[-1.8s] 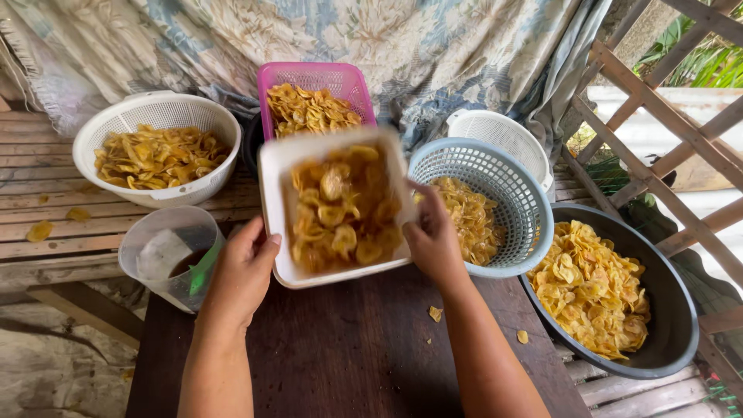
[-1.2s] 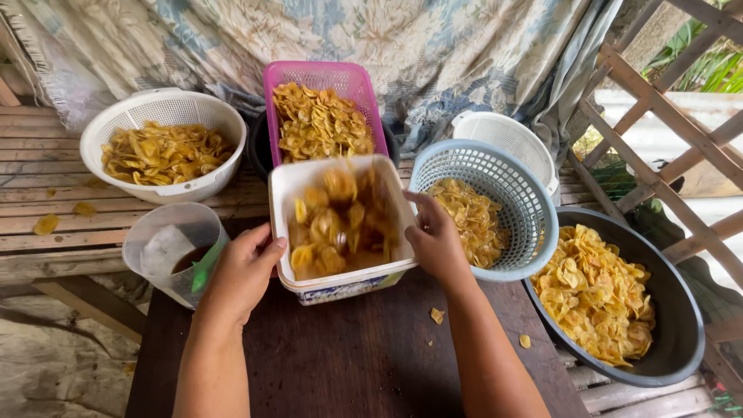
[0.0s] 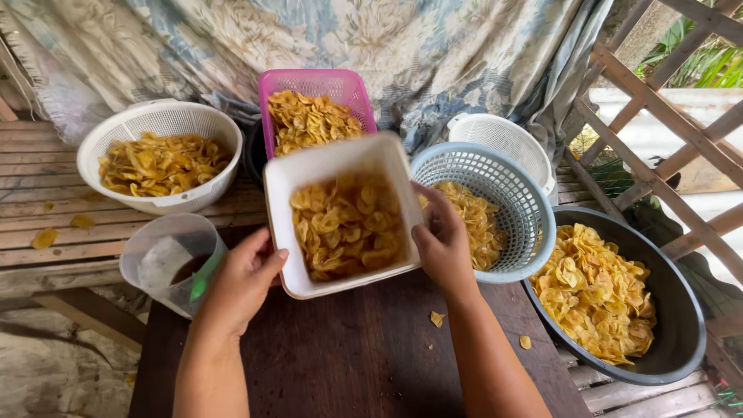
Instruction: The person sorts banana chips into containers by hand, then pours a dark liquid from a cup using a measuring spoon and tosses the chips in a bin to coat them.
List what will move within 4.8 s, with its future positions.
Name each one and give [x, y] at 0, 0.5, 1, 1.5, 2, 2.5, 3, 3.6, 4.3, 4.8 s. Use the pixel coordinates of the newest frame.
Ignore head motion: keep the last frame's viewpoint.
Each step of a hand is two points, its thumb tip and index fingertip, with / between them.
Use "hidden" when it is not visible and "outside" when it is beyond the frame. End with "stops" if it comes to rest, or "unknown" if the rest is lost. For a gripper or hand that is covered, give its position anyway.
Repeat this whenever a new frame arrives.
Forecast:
white square plastic tub of banana chips: [344, 215] [343, 227] [337, 231] [337, 214] [341, 204] [343, 215] [339, 232] [339, 222] [337, 211] [342, 205]
left hand: [286, 252]/[290, 233] [289, 250]/[294, 233] [283, 249]/[286, 229] [282, 248]/[283, 228] [281, 248]/[279, 217] [282, 249]/[277, 217] [286, 250]/[288, 229] [283, 251]/[285, 225] [281, 247]/[278, 220] [284, 248]/[278, 217]

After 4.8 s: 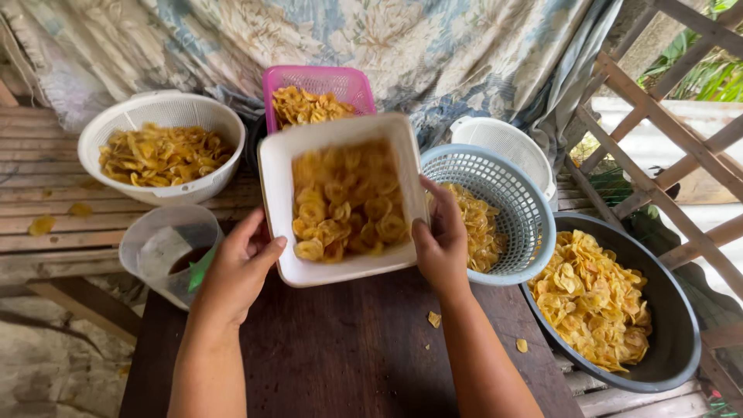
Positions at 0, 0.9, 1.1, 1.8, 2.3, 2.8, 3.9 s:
white square plastic tub of banana chips: [342, 200] [336, 209] [337, 198] [341, 231] [339, 214] [340, 196] [341, 196]

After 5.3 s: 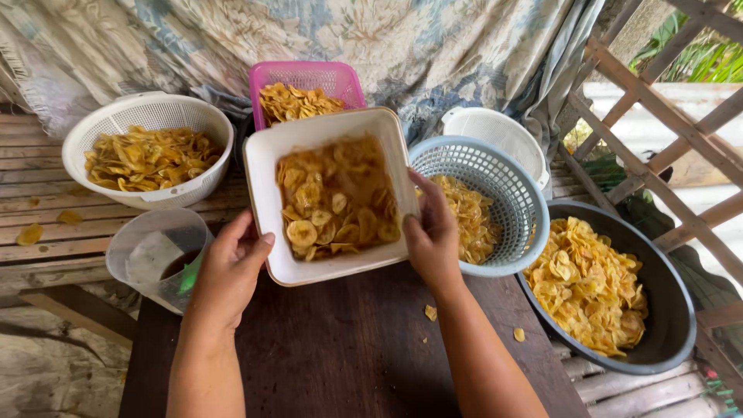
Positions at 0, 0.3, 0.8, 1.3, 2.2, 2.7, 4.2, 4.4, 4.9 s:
white square plastic tub of banana chips: [330, 196] [330, 202] [330, 198] [330, 204] [332, 200] [330, 216] [332, 193] [332, 221] [336, 233]
left hand: [270, 238]/[264, 214] [270, 237]/[268, 213] [269, 238]/[267, 214] [267, 235]/[267, 211] [270, 239]/[267, 215] [273, 240]/[271, 217] [272, 239]/[269, 214] [274, 238]/[278, 220] [284, 245]/[289, 231]
right hand: [407, 227]/[407, 180] [406, 229]/[404, 186] [409, 227]/[408, 182] [404, 221]/[402, 180] [408, 228]/[407, 183] [403, 223]/[399, 181] [409, 224]/[410, 178] [403, 228]/[398, 185] [402, 229]/[395, 190]

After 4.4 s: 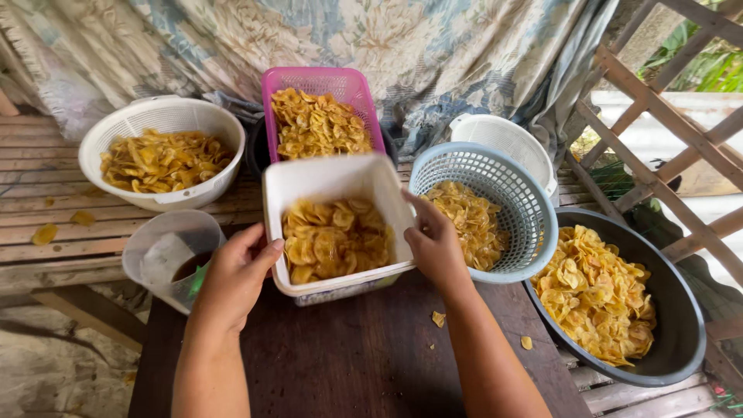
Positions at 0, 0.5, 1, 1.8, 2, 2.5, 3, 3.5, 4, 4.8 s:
white square plastic tub of banana chips: [339, 225] [343, 237] [337, 215] [336, 202] [336, 218] [338, 237] [336, 228] [334, 207] [337, 205] [341, 209]
left hand: [282, 241]/[286, 224] [292, 248]/[296, 234] [285, 244]/[287, 235] [276, 243]/[278, 226] [279, 246]/[278, 229] [288, 249]/[291, 239] [285, 249]/[290, 242] [276, 249]/[274, 234] [276, 245]/[274, 222] [279, 243]/[280, 219]

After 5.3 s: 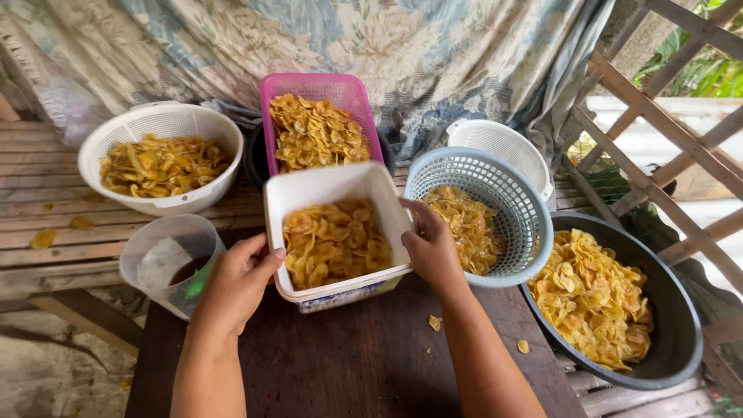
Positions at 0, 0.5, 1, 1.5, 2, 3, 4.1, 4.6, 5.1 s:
white square plastic tub of banana chips: [338, 233] [338, 233] [338, 208] [338, 205] [333, 226] [334, 209] [341, 207] [341, 236] [337, 224]
left hand: [286, 251]/[287, 237] [286, 252]/[287, 238] [282, 247]/[279, 226] [276, 244]/[276, 224] [277, 251]/[278, 232] [279, 248]/[278, 231] [279, 249]/[278, 227] [288, 251]/[293, 239] [288, 252]/[290, 237]
right hand: [405, 236]/[398, 195] [406, 237]/[403, 195] [410, 236]/[410, 192] [415, 234]/[414, 190] [405, 234]/[402, 191] [413, 236]/[412, 192] [419, 230]/[418, 187] [410, 233]/[404, 195] [413, 236]/[409, 192]

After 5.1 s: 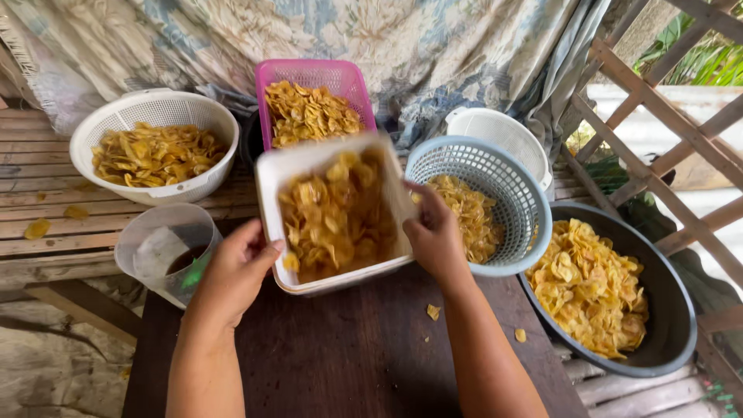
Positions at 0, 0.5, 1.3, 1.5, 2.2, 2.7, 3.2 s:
white square plastic tub of banana chips: [336, 214] [341, 196] [345, 215] [339, 229] [337, 196] [338, 204] [337, 227]
left hand: [286, 241]/[287, 227] [282, 242]/[275, 218] [294, 243]/[295, 225] [288, 246]/[294, 231] [272, 234]/[272, 207] [277, 239]/[268, 211] [282, 240]/[284, 220]

